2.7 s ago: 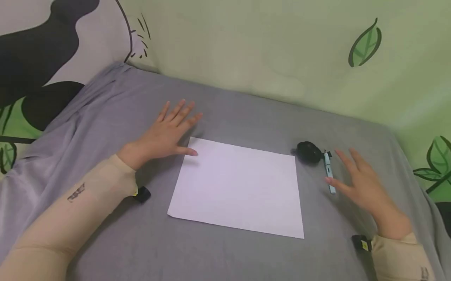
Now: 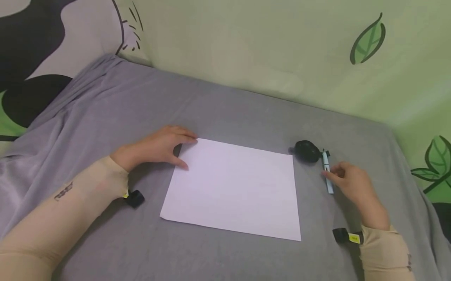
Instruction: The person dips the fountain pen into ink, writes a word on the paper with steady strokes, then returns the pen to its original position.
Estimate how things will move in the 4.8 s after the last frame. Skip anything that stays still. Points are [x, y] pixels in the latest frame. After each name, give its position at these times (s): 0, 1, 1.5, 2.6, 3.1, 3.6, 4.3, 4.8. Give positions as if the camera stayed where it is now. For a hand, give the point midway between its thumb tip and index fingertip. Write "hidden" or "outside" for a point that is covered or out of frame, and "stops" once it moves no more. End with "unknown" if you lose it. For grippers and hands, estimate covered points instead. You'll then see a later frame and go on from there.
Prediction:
light blue fountain pen: [328, 172] [329, 172] [336, 165] [352, 156] [358, 154] [357, 153] [360, 143] [347, 141]
right hand: [316, 171] [317, 171] [324, 166] [342, 153] [345, 151] [344, 150] [345, 139] [327, 136]

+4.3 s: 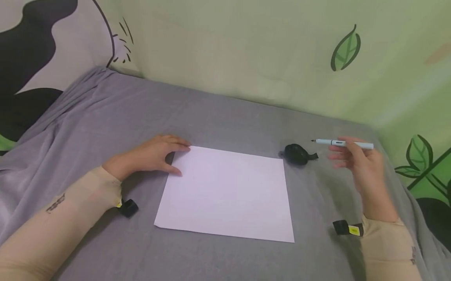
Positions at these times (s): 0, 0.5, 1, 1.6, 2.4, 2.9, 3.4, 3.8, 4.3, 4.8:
light blue fountain pen: [343, 144] [332, 142] [328, 152] [324, 156] stops
right hand: [330, 140] [313, 138] [310, 147] [306, 151] stops

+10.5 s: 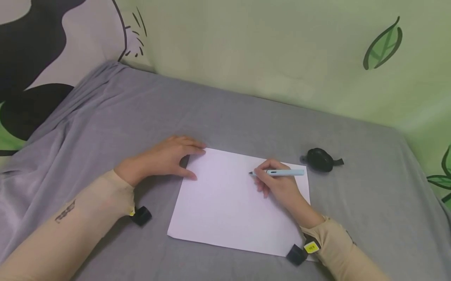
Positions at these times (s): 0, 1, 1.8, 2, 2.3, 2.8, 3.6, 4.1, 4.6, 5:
light blue fountain pen: [277, 173] [281, 164] [272, 170] [271, 172] [269, 171] [270, 171] [271, 172] stops

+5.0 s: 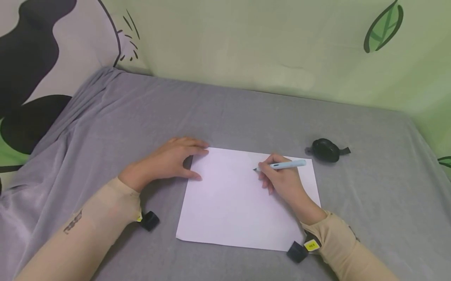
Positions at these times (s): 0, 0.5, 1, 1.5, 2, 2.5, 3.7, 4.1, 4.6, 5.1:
light blue fountain pen: [280, 166] [279, 166] [275, 167] [274, 167] [276, 167] [279, 167] [285, 166] [289, 167] [295, 167] [300, 167]
right hand: [256, 166] [253, 162] [252, 165] [252, 166] [254, 165] [256, 164] [263, 165] [266, 164] [272, 165] [275, 165]

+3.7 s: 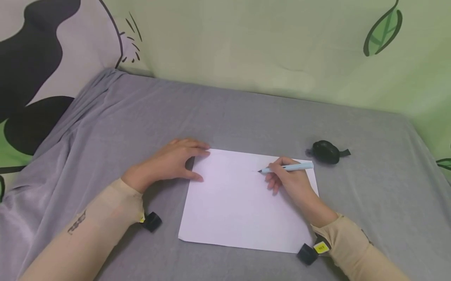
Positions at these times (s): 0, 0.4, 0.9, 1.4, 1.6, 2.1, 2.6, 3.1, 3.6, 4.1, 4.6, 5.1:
light blue fountain pen: [286, 168] [290, 168] [296, 168] [301, 169] [303, 168] [307, 165] [288, 169] stops
right hand: [264, 166] [267, 166] [272, 166] [276, 166] [278, 166] [279, 157] [261, 161] [264, 165] [263, 164] [263, 165] [262, 161] [264, 165]

